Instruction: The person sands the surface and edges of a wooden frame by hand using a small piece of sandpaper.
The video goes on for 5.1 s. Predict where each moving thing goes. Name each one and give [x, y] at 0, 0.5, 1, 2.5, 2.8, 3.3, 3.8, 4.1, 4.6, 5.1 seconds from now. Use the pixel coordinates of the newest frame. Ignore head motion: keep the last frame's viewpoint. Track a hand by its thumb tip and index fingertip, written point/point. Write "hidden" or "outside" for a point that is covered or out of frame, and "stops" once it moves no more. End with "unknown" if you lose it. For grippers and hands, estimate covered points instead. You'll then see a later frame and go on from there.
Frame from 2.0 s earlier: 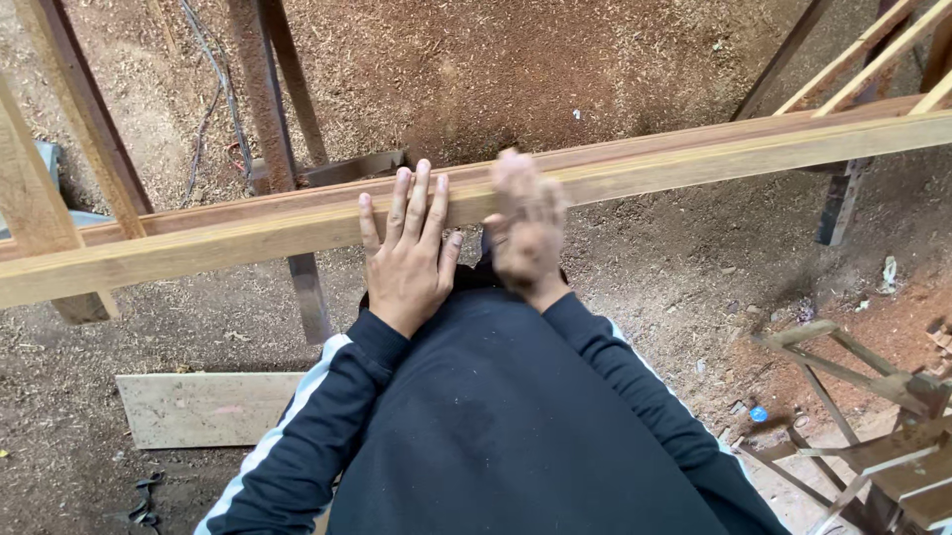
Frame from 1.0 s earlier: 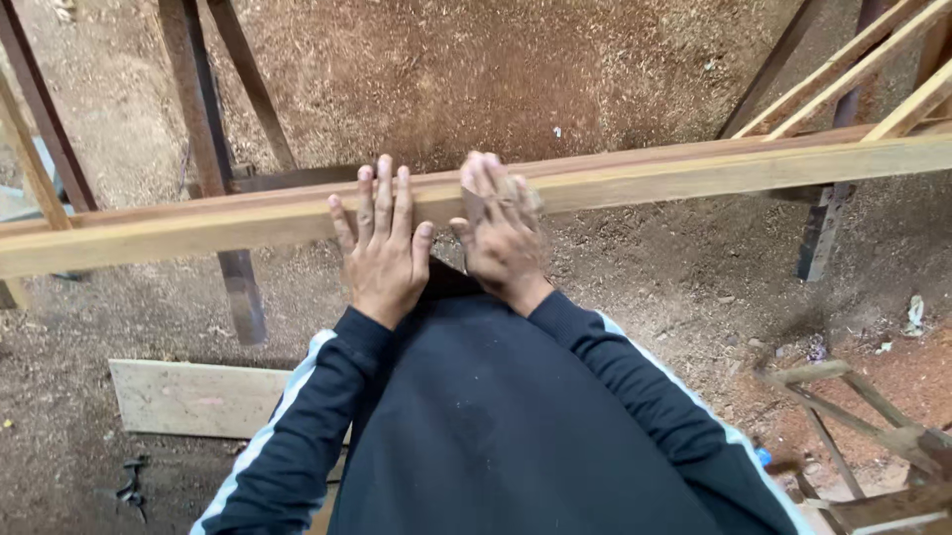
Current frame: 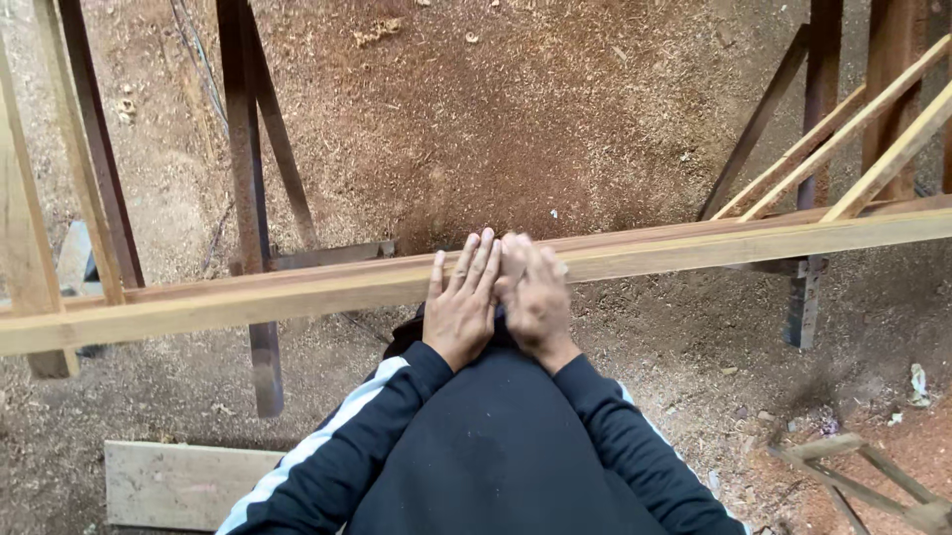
small piece of sandpaper: [530, 262] [579, 249] [549, 270] [712, 239] [713, 239] [670, 258] [802, 232] [796, 234] [828, 230] [814, 242]
left hand: [495, 290]/[495, 243] [501, 288]/[496, 243] [513, 283]/[506, 239] [639, 265]/[637, 223] [637, 264]/[640, 223] [638, 265]/[641, 226] [689, 254]/[682, 215] [729, 252]/[720, 214] [735, 247]/[727, 212] [768, 249]/[766, 212]
right hand: [510, 269]/[516, 233] [551, 258]/[561, 230] [534, 288]/[540, 252] [681, 254]/[690, 221] [679, 260]/[688, 228] [661, 269]/[669, 236] [771, 246]/[781, 215] [769, 247]/[779, 214] [804, 242]/[811, 210] [800, 248]/[811, 217]

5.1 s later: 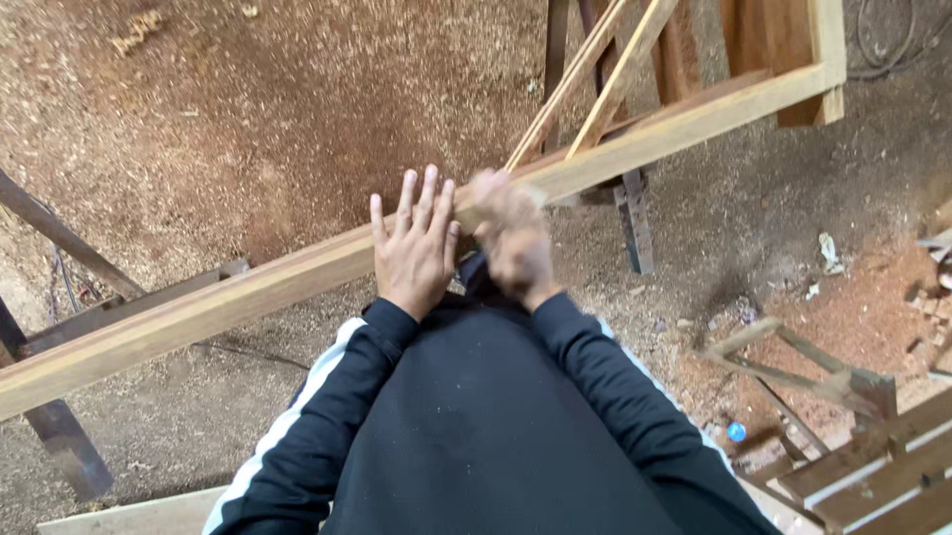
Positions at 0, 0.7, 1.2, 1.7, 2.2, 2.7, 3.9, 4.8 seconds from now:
small piece of sandpaper: [506, 202] [622, 149] [599, 158] [636, 139] [629, 139] [601, 151] [616, 140] [582, 151]
left hand: [456, 223]/[447, 180] [553, 198]/[529, 157] [559, 190]/[547, 148] [563, 192]/[553, 148] [564, 191]/[555, 148] [562, 190]/[548, 145] [561, 190]/[551, 147] [513, 197]/[488, 160]
right hand: [492, 213]/[496, 174] [585, 174]/[587, 134] [592, 185]/[586, 141] [619, 160]/[616, 118] [607, 165]/[597, 124] [596, 171]/[581, 140] [596, 163]/[595, 156] [559, 171]/[560, 159]

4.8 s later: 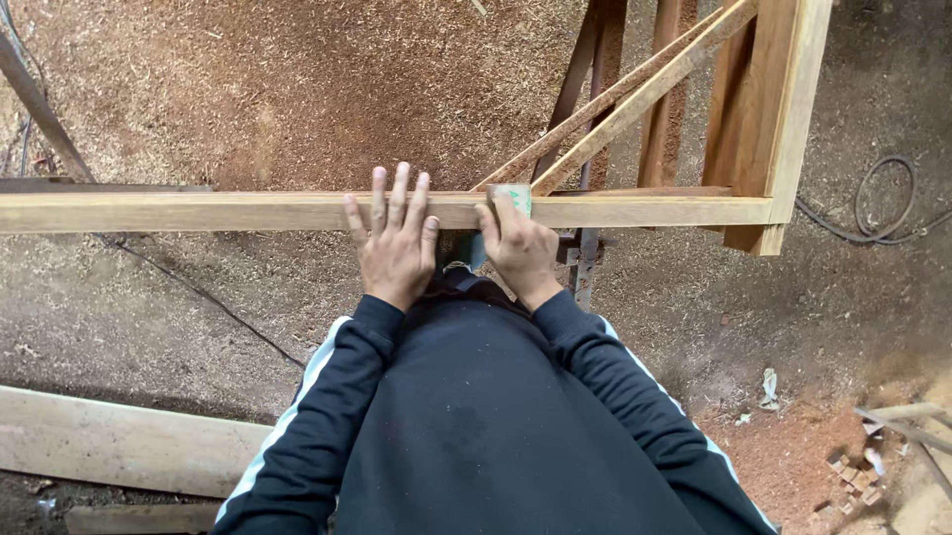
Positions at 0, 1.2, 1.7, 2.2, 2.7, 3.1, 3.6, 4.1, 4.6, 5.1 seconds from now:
small piece of sandpaper: [510, 199] [441, 202] [383, 200] [393, 202] [380, 199] [342, 203] [255, 201] [273, 204] [273, 208] [235, 203]
left hand: [434, 217]/[423, 174] [360, 213]/[354, 173] [318, 212]/[315, 176] [317, 209]/[314, 175] [313, 206]/[315, 180] [278, 218]/[270, 180] [231, 249]/[206, 185] [220, 248]/[195, 180] [224, 252]/[182, 175] [218, 257]/[144, 182]
right hand: [481, 208]/[489, 199] [414, 216]/[415, 206] [359, 210]/[368, 206] [367, 211]/[373, 202] [349, 207]/[353, 194] [309, 211]/[312, 195] [234, 210]/[244, 205] [252, 209]/[261, 200] [242, 212]/[248, 201] [204, 215]/[214, 209]

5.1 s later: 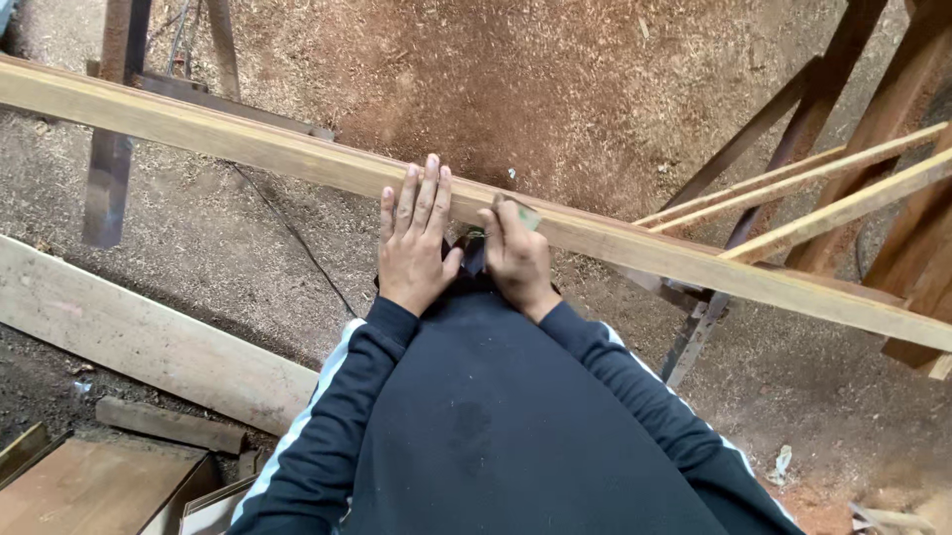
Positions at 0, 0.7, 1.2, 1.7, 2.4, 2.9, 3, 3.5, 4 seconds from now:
small piece of sandpaper: [518, 213] [462, 202] [435, 191] [356, 169] [308, 155] [183, 117] [122, 107] [81, 99] [162, 123]
left hand: [459, 249]/[442, 172] [381, 235]/[371, 154] [338, 223]/[323, 144] [316, 212]/[301, 134] [242, 193]/[205, 110] [105, 163]/[69, 72] [83, 146]/[33, 57] [73, 140]/[5, 50] [125, 177]/[83, 79]
right hand: [487, 216]/[493, 212] [431, 201]/[436, 197] [404, 183]/[409, 180] [322, 164]/[330, 159] [275, 158]/[285, 159] [151, 118]/[163, 115] [88, 107]/[100, 105] [50, 102]/[65, 106] [139, 116]/[149, 106]

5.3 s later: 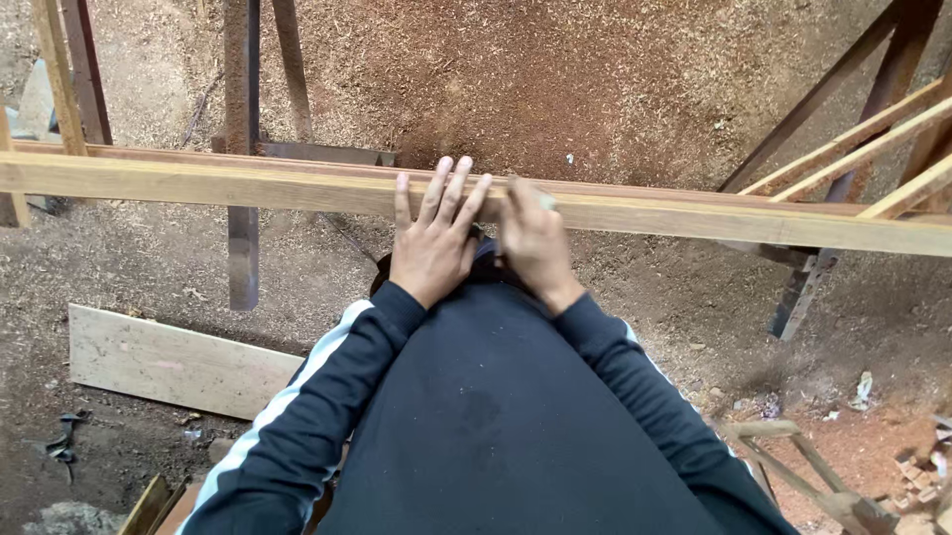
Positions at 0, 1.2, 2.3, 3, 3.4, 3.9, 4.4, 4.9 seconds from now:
small piece of sandpaper: [533, 198] [646, 202] [698, 209] [677, 202] [685, 192] [711, 211] [728, 219] [787, 217]
left hand: [473, 237]/[484, 178] [592, 220]/[586, 174] [631, 227]/[631, 176] [623, 227]/[629, 179] [621, 227]/[628, 181] [623, 229]/[633, 181] [656, 231]/[656, 180] [715, 240]/[718, 194]
right hand: [499, 192]/[502, 194] [617, 207]/[619, 192] [663, 205]/[663, 197] [654, 218]/[664, 186] [659, 205]/[674, 174] [653, 222]/[664, 188] [690, 230]/[703, 196] [740, 227]/[752, 194]

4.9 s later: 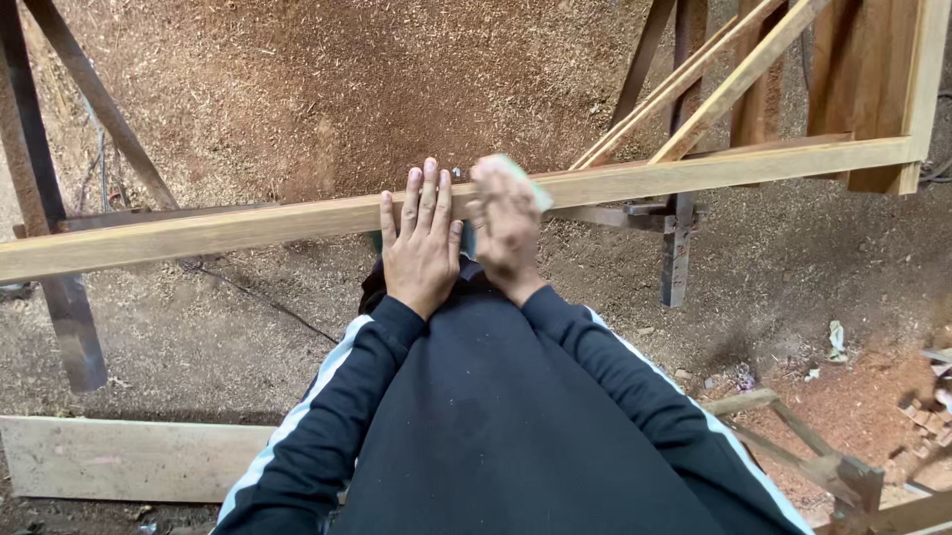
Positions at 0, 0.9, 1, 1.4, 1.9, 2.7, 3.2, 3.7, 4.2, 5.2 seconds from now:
small piece of sandpaper: [518, 183] [551, 175] [551, 174] [589, 174] [617, 166] [642, 157] [610, 169] [644, 156] [602, 173] [547, 176]
left hand: [458, 221]/[443, 174] [472, 207]/[466, 157] [473, 205]/[466, 155] [541, 202]/[530, 154] [567, 198]/[556, 153] [548, 195]/[541, 150] [549, 192]/[541, 148] [549, 192]/[540, 148] [540, 191]/[526, 148] [438, 208]/[417, 164]
right hand: [472, 203]/[476, 167] [506, 196]/[510, 162] [505, 202]/[509, 167] [556, 205]/[556, 171] [582, 196]/[582, 160] [604, 180]/[603, 151] [579, 206]/[578, 171] [604, 184]/[609, 149] [571, 212]/[571, 178] [506, 210]/[512, 171]

